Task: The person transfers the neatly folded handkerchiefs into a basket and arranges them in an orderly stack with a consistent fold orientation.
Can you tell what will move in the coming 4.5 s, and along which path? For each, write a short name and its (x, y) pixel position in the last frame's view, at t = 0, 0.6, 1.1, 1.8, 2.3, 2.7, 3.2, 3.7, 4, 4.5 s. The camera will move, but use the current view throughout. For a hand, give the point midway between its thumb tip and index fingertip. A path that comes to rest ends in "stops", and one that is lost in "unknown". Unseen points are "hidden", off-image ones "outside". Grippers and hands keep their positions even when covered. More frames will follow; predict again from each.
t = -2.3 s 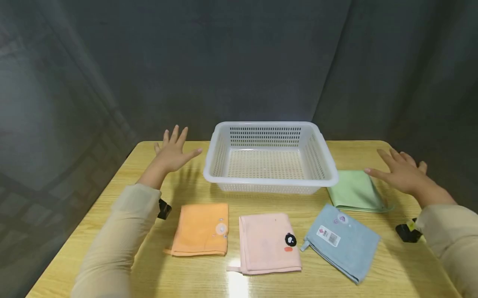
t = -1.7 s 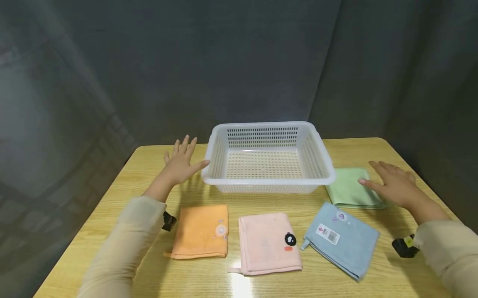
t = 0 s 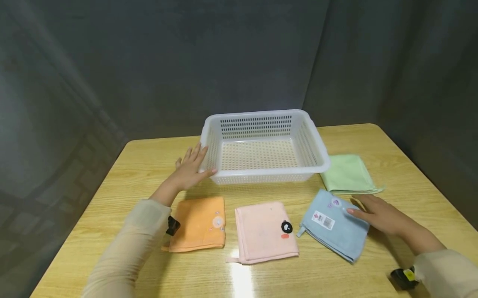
blue folded handkerchief: (336, 225) (336, 225) (336, 224) (339, 221) (340, 213) (342, 209) (346, 200) (351, 184) (355, 163) (347, 146)
right hand: (356, 204) (364, 220) (365, 221) (369, 207) (372, 195) (371, 188) (369, 176) (371, 157) (377, 133) (368, 113)

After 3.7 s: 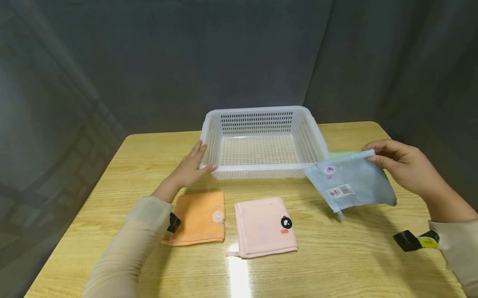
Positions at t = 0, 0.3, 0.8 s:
blue folded handkerchief: (351, 181) (356, 161) (348, 144)
right hand: (372, 156) (378, 131) (370, 111)

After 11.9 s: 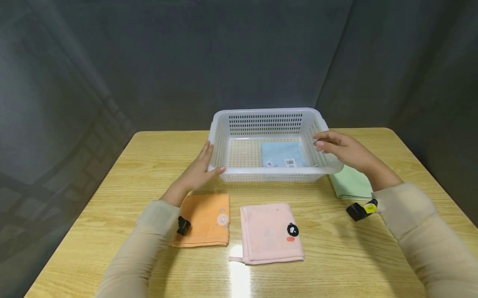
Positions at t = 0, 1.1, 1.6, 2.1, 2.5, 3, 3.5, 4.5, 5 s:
right hand: (320, 141) (342, 146) (351, 150) (359, 155) (364, 160) (370, 164) (376, 169) unknown

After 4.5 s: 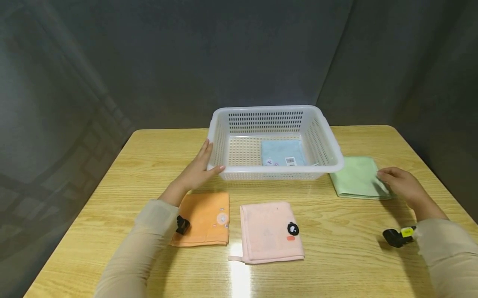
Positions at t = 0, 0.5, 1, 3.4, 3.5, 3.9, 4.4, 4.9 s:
green folded handkerchief: (358, 178) (358, 178) (358, 178) (363, 175) (364, 174) (366, 170) (374, 166) (381, 160)

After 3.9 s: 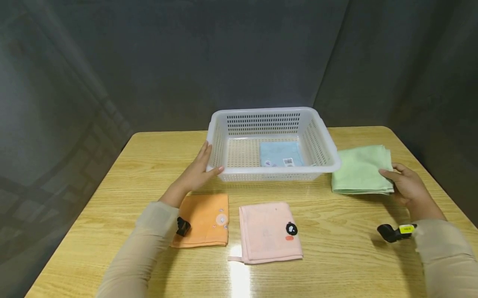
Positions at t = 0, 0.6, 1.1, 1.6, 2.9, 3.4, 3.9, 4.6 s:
green folded handkerchief: (362, 170) (370, 165) (376, 159) hidden (392, 143) (382, 140) (368, 136) hidden
right hand: (388, 168) (397, 164) (407, 160) unknown

